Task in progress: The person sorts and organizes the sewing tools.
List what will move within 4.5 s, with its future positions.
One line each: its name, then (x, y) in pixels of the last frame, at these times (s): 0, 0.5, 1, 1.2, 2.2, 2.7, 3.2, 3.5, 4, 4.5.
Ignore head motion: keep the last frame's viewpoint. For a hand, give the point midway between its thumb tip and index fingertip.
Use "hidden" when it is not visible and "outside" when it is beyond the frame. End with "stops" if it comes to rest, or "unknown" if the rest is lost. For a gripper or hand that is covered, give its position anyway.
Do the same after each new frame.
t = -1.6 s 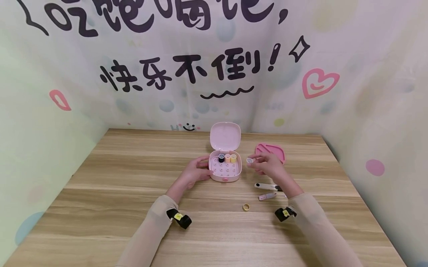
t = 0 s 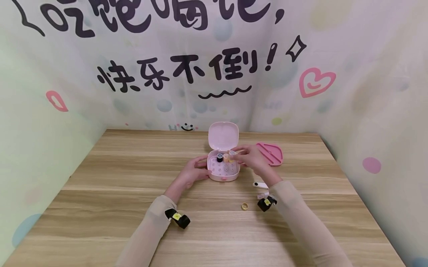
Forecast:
pale thread spool: (232, 155) (228, 155) (223, 154) (222, 154) (216, 154) (214, 154) (214, 154) stops
right hand: (230, 154) (227, 153) (221, 154) (220, 154) (214, 153) (213, 152) (212, 154) stops

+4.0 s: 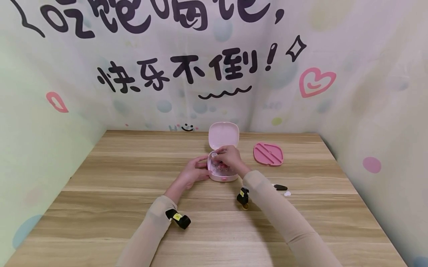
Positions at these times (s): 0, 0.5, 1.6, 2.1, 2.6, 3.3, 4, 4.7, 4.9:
right hand: (213, 156) (213, 156) (213, 156) (214, 157) (219, 156) (227, 154) (242, 151) (254, 149) (256, 149)

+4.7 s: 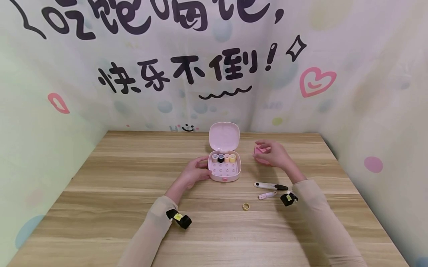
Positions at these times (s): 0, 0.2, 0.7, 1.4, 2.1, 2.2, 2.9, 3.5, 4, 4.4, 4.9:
right hand: (254, 149) (257, 149) (263, 149) (269, 150) (268, 153) (268, 153) (268, 153) (270, 153) (272, 152) (270, 152) (265, 154)

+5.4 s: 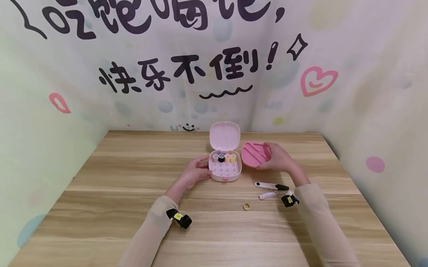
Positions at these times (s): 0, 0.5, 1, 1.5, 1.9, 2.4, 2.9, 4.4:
pink divider tray: (256, 155) (251, 156) (244, 158) (235, 159) (230, 159) (226, 159) stops
left hand: (210, 165) (210, 164) (209, 161) (206, 157) (204, 155) (204, 152) (206, 154) (209, 155)
right hand: (260, 155) (255, 157) (248, 158) (240, 159) (235, 159) (231, 159) stops

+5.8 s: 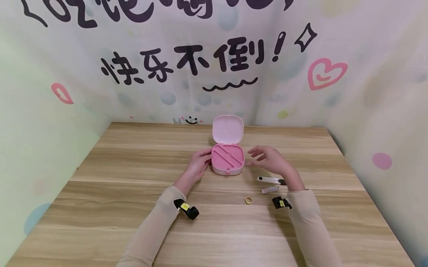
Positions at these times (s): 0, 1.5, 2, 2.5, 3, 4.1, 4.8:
small white needle tube: (270, 190) (270, 190) (269, 190) (269, 190) (269, 192) (265, 186) (261, 175)
right hand: (248, 158) (264, 176) (267, 184) (269, 189) (268, 191) (266, 186) (263, 175)

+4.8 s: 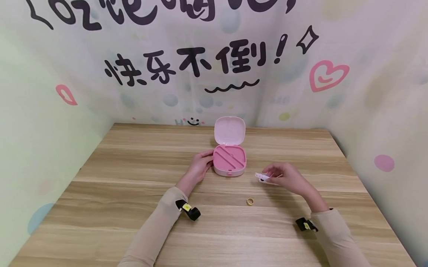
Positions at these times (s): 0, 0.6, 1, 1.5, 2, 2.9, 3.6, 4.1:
small white needle tube: (263, 177) (257, 170) (252, 164) (243, 160) (235, 159) (223, 158) stops
right hand: (264, 177) (259, 170) (254, 165) (245, 160) (237, 160) (225, 158) (221, 156) (223, 160)

